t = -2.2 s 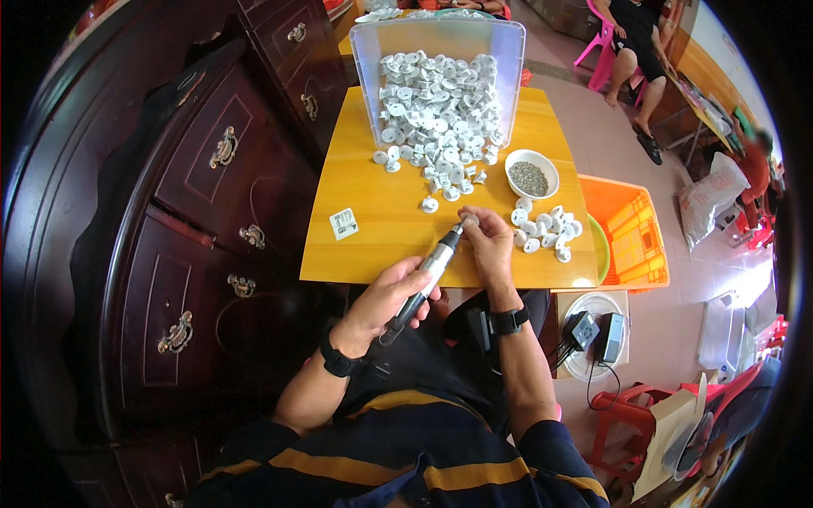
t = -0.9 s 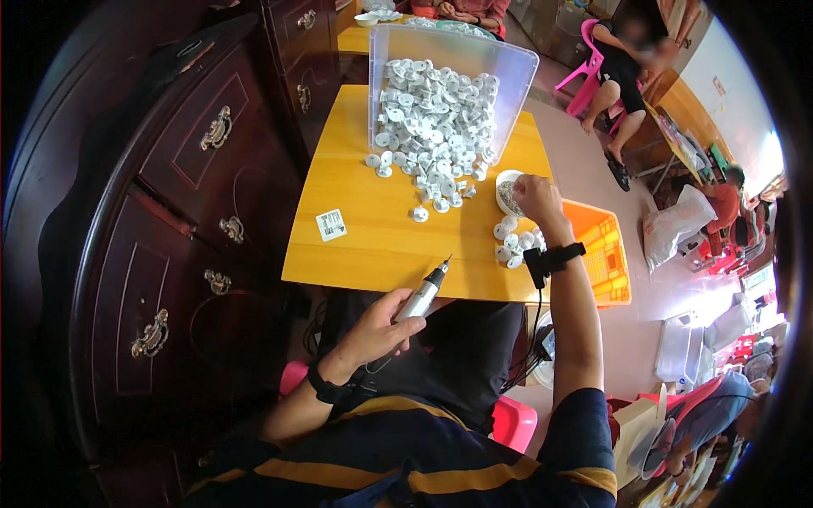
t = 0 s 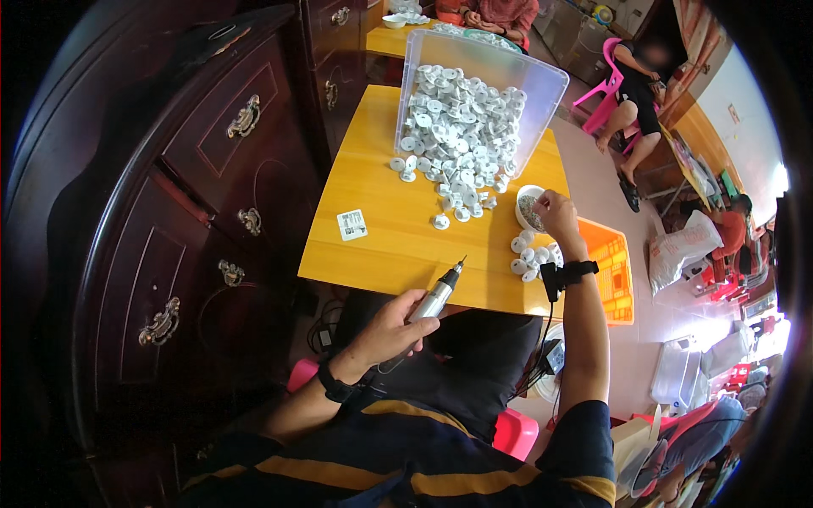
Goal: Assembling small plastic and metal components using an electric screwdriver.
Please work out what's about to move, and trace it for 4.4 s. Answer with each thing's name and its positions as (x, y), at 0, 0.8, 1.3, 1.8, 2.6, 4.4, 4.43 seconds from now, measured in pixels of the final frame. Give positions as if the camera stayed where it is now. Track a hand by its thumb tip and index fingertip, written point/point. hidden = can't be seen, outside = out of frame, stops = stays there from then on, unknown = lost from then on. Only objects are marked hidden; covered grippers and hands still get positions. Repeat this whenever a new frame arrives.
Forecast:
silver and black electric screwdriver: (433, 301) (429, 298) (434, 300) (418, 287) (415, 286) (417, 294) (417, 294)
round white plastic part: (440, 221) (440, 221) (440, 221) (440, 221) (456, 230) (452, 241) (452, 241)
tiny metal screw: hidden (468, 244) (471, 250) (445, 231) (438, 234) (443, 245) (443, 245)
left hand: (438, 323)/(436, 302) (436, 321)/(434, 291) (434, 321)/(438, 296) (425, 310)/(425, 282) (423, 305)/(418, 283) (427, 307)/(421, 291) (426, 307)/(421, 291)
right hand: (539, 204)/(541, 202) (475, 231)/(475, 226) (480, 238)/(479, 234) (469, 221)/(463, 216) (458, 231)/(453, 220) (449, 245)/(448, 233) (449, 245)/(448, 232)

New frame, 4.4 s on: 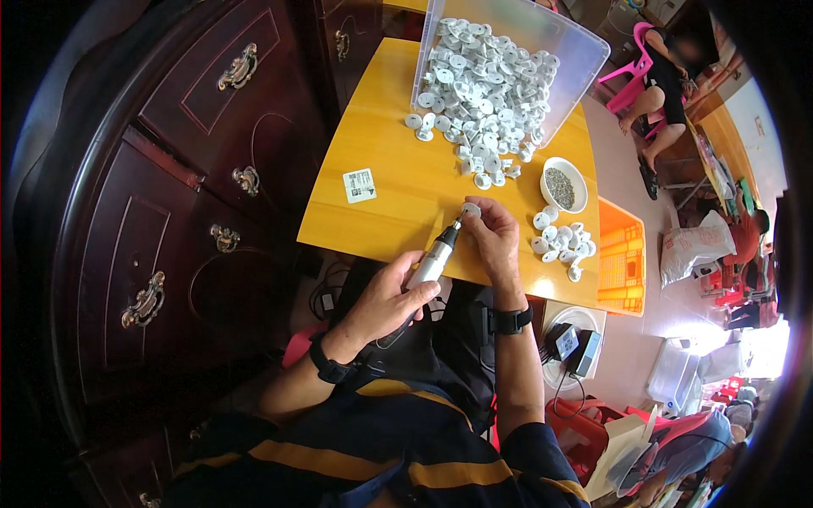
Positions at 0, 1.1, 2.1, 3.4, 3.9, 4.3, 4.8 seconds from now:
silver and black electric screwdriver: (429, 268) (483, 279) (463, 262) (456, 252) (454, 252) (455, 252) (437, 237)
round white plastic part: (471, 211) (538, 224) hidden hidden hidden hidden hidden
tiny metal screw: hidden hidden hidden hidden (492, 203) (494, 206) (474, 181)
left hand: (439, 284)/(434, 264) (485, 296)/(486, 278) (470, 287)/(470, 260) (461, 274)/(460, 251) (458, 274)/(455, 250) (458, 274)/(457, 252) (445, 260)/(444, 235)
right hand: (467, 215)/(467, 201) (532, 225)/(535, 212) (553, 191)/(556, 187) (546, 179)/(544, 174) (503, 194)/(500, 187) (505, 198)/(502, 188) (505, 179)/(496, 175)

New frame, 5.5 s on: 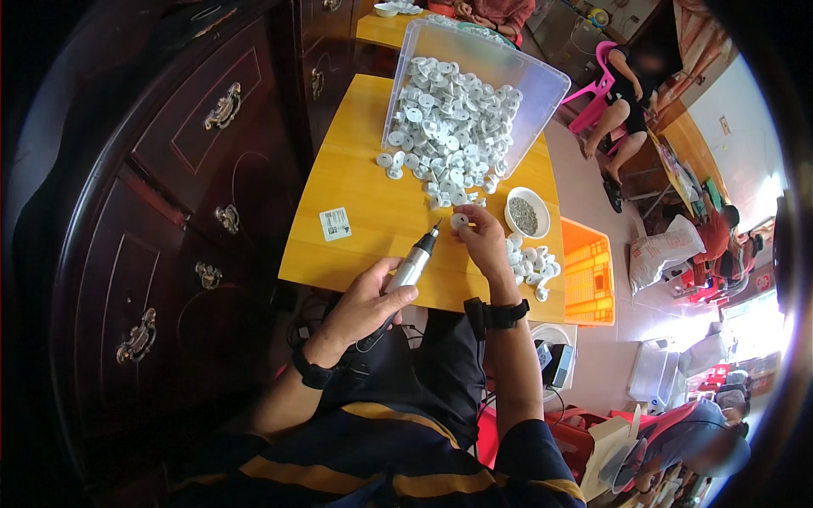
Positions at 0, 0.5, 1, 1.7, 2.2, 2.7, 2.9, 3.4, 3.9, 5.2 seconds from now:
round white plastic part: (460, 221) (463, 231) (464, 238) (454, 240) (453, 241) (454, 244) (453, 245) (449, 244) hidden hidden
tiny metal screw: (441, 218) (448, 226) (448, 230) (445, 243) (446, 245) hidden hidden hidden hidden hidden
left hand: (416, 290)/(410, 268) (420, 295)/(414, 274) (422, 297)/(415, 275) (424, 302)/(414, 280) (425, 303)/(415, 282) (421, 302)/(418, 286) (420, 302)/(416, 286) (415, 300)/(414, 283) (414, 297)/(412, 279) (418, 296)/(411, 274)
right hand: (457, 225)/(456, 217) (457, 230)/(459, 227) (460, 237)/(457, 229) (450, 240)/(450, 229) (450, 242)/(449, 231) (448, 244)/(448, 236) (447, 245)/(448, 237) (444, 241)/(445, 232) (473, 243)/(470, 242) (522, 202)/(521, 205)

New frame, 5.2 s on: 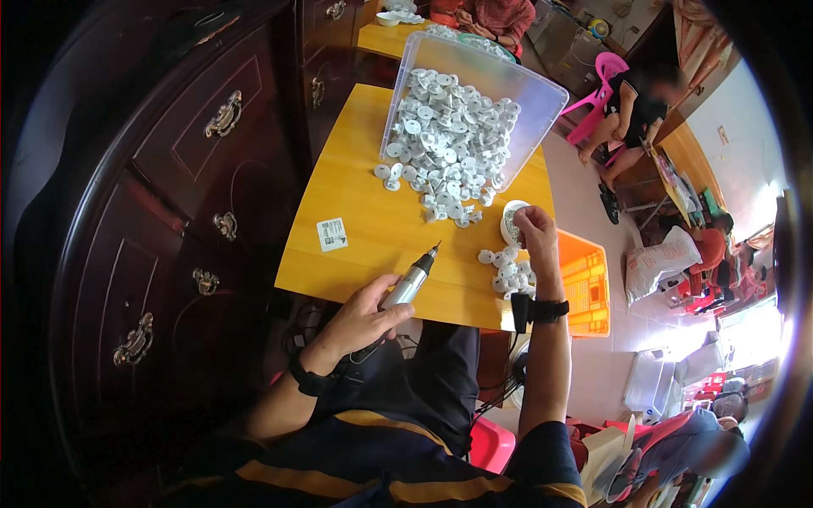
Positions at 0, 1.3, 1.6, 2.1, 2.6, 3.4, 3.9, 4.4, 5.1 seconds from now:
round white plastic part: hidden hidden hidden (442, 213) (442, 213) (445, 215) (446, 236) (449, 242) (445, 245)
tiny metal screw: hidden (437, 235) (442, 240) (451, 248) (454, 253) (430, 225) (435, 228) (441, 245) (438, 249)
left hand: (414, 308)/(407, 286) (405, 310)/(403, 282) (417, 318)/(416, 289) (419, 319)/(414, 289) (416, 318)/(418, 292) (409, 302)/(398, 269) (412, 305)/(403, 274) (416, 314)/(406, 281) (415, 315)/(403, 284)
right hand: (520, 216)/(519, 218) (446, 233)/(444, 229) (460, 241)/(461, 233) (460, 240)/(459, 235) (462, 242)/(461, 236) (434, 221)/(440, 212) (442, 237)/(446, 228) (445, 245)/(447, 230) (441, 249)/(443, 232)

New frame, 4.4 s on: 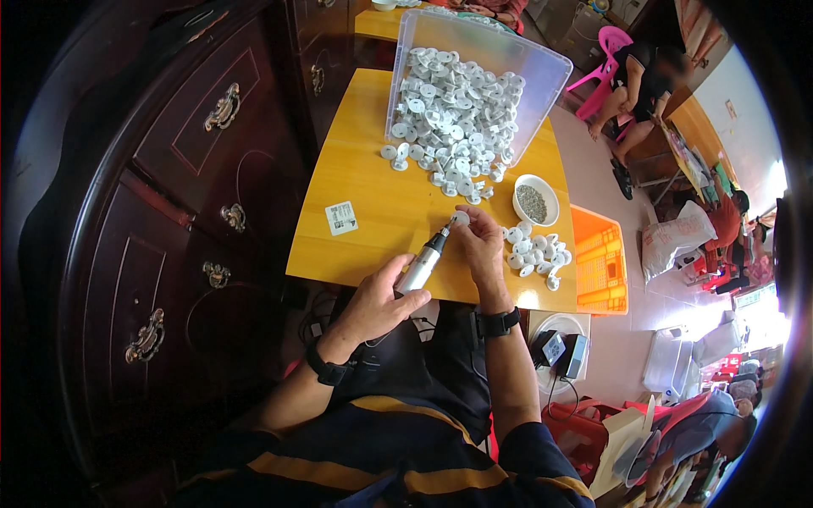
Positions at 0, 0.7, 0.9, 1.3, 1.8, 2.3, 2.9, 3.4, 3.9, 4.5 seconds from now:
left hand: (429, 294)/(418, 261) (428, 295)/(414, 264) (427, 296)/(414, 265) (428, 295)/(415, 265) (427, 294)/(415, 264) (424, 292)/(416, 268) (428, 291)/(429, 275) stops
right hand: (456, 223)/(457, 208) (452, 227)/(453, 211) (451, 227)/(453, 212) (451, 228)/(453, 212) (451, 227)/(452, 213) (449, 230)/(450, 216) (466, 228)/(467, 215) (505, 243)/(507, 230) (528, 205)/(530, 204) (525, 202)/(531, 203)

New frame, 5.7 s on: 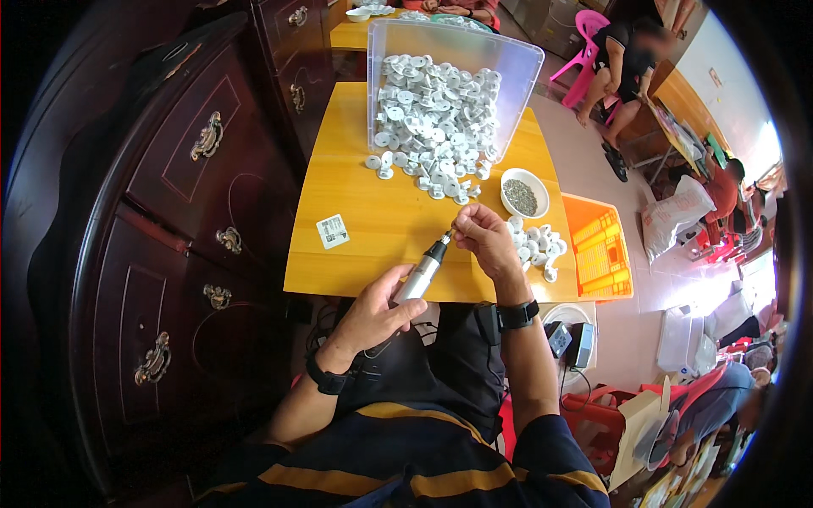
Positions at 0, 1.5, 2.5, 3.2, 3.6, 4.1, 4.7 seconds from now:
round white plastic part: (474, 190) (471, 187) (457, 229) (455, 230) (456, 234) (451, 236) (514, 228)
tiny metal screw: (453, 229) (432, 211) (445, 233) (444, 236) hidden hidden hidden
left hand: (426, 302)/(422, 271) (417, 293)/(404, 260) (425, 303)/(411, 275) (427, 302)/(416, 272) (424, 300)/(417, 278) stops
right hand: (460, 216)/(461, 218) (475, 189)/(483, 177) (451, 232)/(450, 218) (448, 234)/(448, 219) (449, 240)/(448, 224) (444, 240)/(443, 225) (509, 231)/(510, 219)

